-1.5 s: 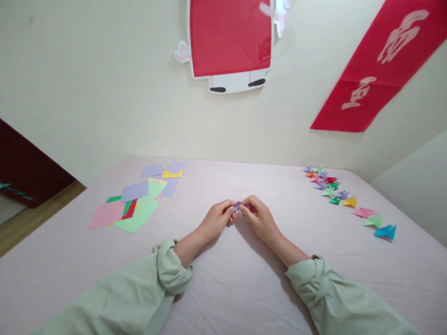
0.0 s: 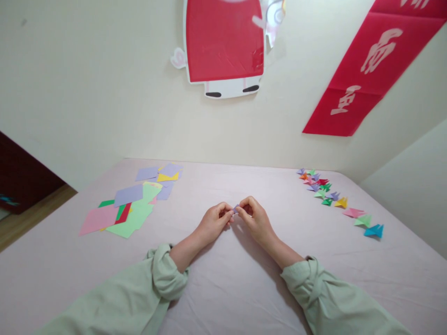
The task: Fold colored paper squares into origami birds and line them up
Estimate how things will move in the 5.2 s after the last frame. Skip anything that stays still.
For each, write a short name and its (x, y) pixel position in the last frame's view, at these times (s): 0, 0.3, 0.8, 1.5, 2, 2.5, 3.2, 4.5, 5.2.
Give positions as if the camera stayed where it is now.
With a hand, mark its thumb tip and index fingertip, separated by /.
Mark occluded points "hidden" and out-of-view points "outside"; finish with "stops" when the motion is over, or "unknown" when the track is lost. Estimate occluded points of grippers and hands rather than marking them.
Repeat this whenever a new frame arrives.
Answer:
left hand: (236, 212)/(233, 215) (235, 212)/(232, 213) (233, 209)/(231, 205) (231, 207)/(226, 207) (236, 208)/(234, 209) (234, 208)/(233, 208) (234, 206)/(233, 209) (237, 209)/(230, 213) (237, 212)/(233, 214)

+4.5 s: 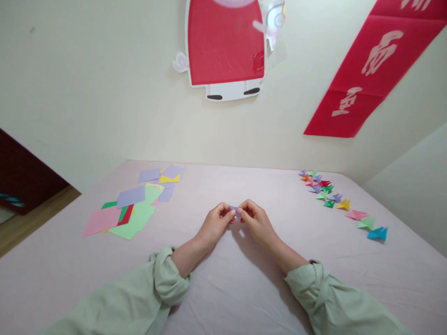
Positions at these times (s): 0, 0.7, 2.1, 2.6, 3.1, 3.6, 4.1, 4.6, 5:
left hand: (238, 211)/(232, 215) (238, 214)/(235, 216) (236, 216)/(234, 218) (236, 215)/(235, 221) (238, 214)/(238, 218) (240, 216)/(236, 224) (237, 213)/(234, 219) (239, 219)/(238, 211) (237, 217)/(239, 211)
right hand: (238, 209)/(241, 216) (238, 209)/(241, 214) (239, 210)/(240, 214) (243, 206)/(246, 209) (242, 207)/(245, 211) (241, 207)/(245, 216) (237, 210)/(241, 217) (246, 202)/(249, 212) (243, 204)/(244, 214)

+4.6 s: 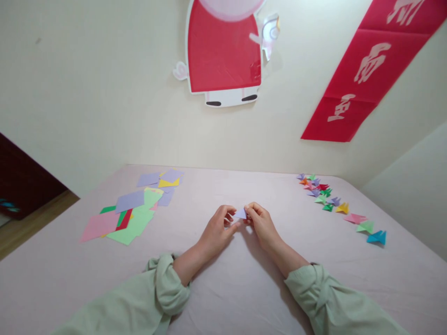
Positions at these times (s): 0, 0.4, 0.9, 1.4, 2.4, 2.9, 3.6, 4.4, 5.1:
lavender origami paper: (240, 214) (238, 216) (237, 214) (235, 214) (236, 214) (237, 215) (233, 213) (230, 213) (229, 213)
left hand: (238, 223)/(237, 215) (236, 220)/(238, 215) (234, 215)/(236, 213) (233, 215)/(235, 212) (232, 216)/(238, 214) (235, 218)/(237, 215) (229, 212)/(228, 215) (228, 211)/(227, 208) (228, 209)/(225, 209)
right hand: (245, 206)/(248, 216) (242, 208)/(243, 218) (240, 209)/(240, 216) (239, 209)/(238, 215) (239, 210)/(238, 217) (237, 214)/(237, 215) (240, 210)/(243, 215) (243, 208)/(240, 208) (240, 209)/(237, 214)

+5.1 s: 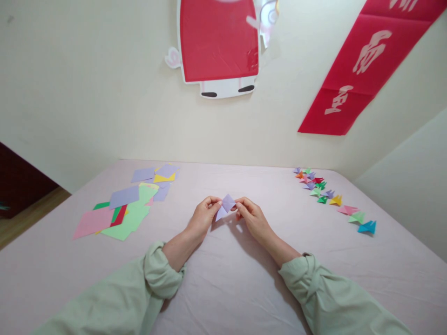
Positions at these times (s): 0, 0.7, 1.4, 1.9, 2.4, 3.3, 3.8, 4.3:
lavender origami paper: (226, 207) (227, 208) (227, 209) (226, 210) (227, 209) (227, 210) (228, 211) (235, 213)
left hand: (224, 203)/(221, 203) (225, 203)/(223, 204) (225, 204)/(223, 205) (225, 204)/(223, 205) (226, 204)/(224, 205) (225, 204)/(224, 205) (225, 206)/(224, 206) (239, 222)/(234, 213)
right hand: (237, 203)/(233, 208) (236, 203)/(235, 211) (236, 206)/(235, 210) (235, 208)/(234, 210) (235, 207)/(234, 210) (236, 208)/(234, 211) (235, 215)/(233, 201) (238, 211)/(239, 213)

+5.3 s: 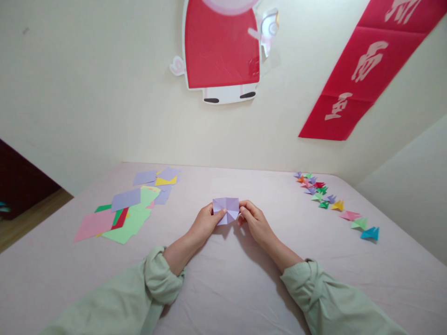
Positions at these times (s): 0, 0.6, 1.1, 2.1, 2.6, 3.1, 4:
lavender origami paper: (226, 210) (227, 213) (231, 213) (231, 219) (230, 223) (229, 223) (228, 217)
left hand: (229, 210)/(228, 208) (231, 214)/(231, 215) (232, 215)/(231, 216) (229, 214)/(230, 225) (229, 213)/(227, 218) (227, 214)/(229, 220) (226, 209)/(228, 214)
right hand: (240, 208)/(236, 211) (237, 220)/(234, 217) (238, 214)/(234, 211) (237, 211)/(232, 214) (233, 216)/(235, 220) (232, 218)/(233, 220) (239, 224)/(226, 219)

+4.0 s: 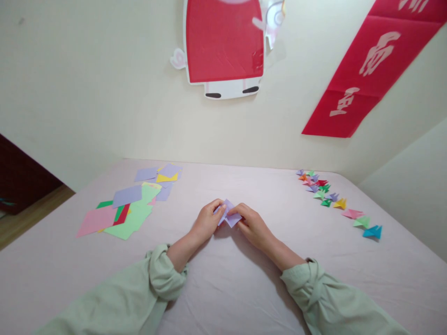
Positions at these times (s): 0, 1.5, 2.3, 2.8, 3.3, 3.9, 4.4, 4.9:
lavender origami paper: (230, 214) (235, 202) (233, 205) (234, 208) (233, 209) (233, 213) stops
left hand: (228, 206)/(230, 211) (223, 201)/(219, 198) (226, 211)/(230, 211) (231, 213)/(229, 213) (233, 215)/(234, 213) stops
right hand: (241, 221)/(228, 216) (244, 211)/(237, 209) (241, 214)/(233, 213) (237, 213)/(235, 206) (236, 212)/(236, 214) (236, 212)/(237, 218) (236, 213)/(239, 223) (236, 216)/(235, 219)

